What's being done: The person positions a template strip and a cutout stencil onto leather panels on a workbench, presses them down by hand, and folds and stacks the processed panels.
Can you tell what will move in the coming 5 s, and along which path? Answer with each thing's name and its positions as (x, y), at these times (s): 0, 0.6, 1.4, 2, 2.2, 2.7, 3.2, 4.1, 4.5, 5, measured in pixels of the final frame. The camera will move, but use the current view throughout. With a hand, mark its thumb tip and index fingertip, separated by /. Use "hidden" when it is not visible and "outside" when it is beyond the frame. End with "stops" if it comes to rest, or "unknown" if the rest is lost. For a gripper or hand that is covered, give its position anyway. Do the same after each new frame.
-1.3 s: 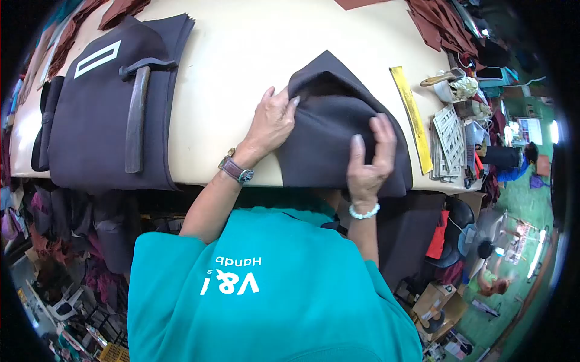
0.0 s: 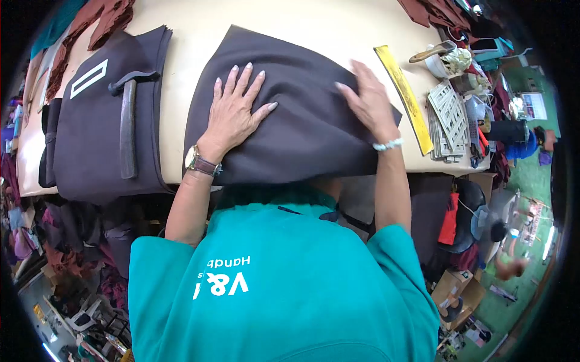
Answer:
yellow template strip: (406, 97) (406, 97) (408, 91) (329, 47) (292, 69) (294, 43) (302, 33) (273, 35) (300, 31) (311, 41)
left hand: (272, 106)/(262, 74) (269, 105)/(252, 72) (265, 133)/(246, 99) (266, 136)/(243, 100) (255, 124)/(228, 89) (236, 88)/(225, 66) (236, 89)/(228, 69) stops
right hand: (338, 88)/(352, 66) (363, 59)/(373, 46) (405, 92)/(416, 83) (347, 51)/(351, 30) (336, 72)/(350, 52) (360, 87)/(368, 75) (353, 89)/(358, 76) stops

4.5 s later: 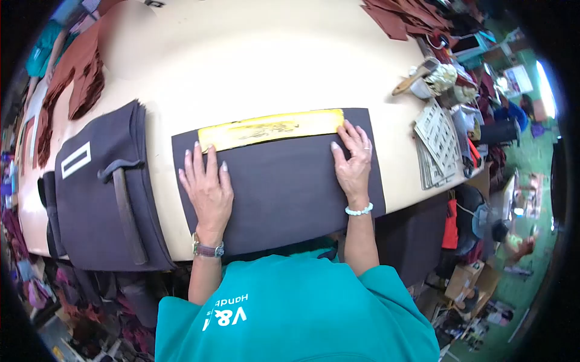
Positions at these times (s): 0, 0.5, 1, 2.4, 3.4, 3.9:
yellow template strip: (271, 128) (276, 127) (278, 128) (283, 128) (292, 135) (291, 137)
pale cutout stencil: hidden hidden hidden hidden (455, 154) (482, 152)
right hand: (335, 146)/(339, 129) (335, 146)/(341, 129) (335, 146)/(342, 129) (335, 136)/(341, 129) (444, 164)/(445, 164) (456, 165)/(463, 159)

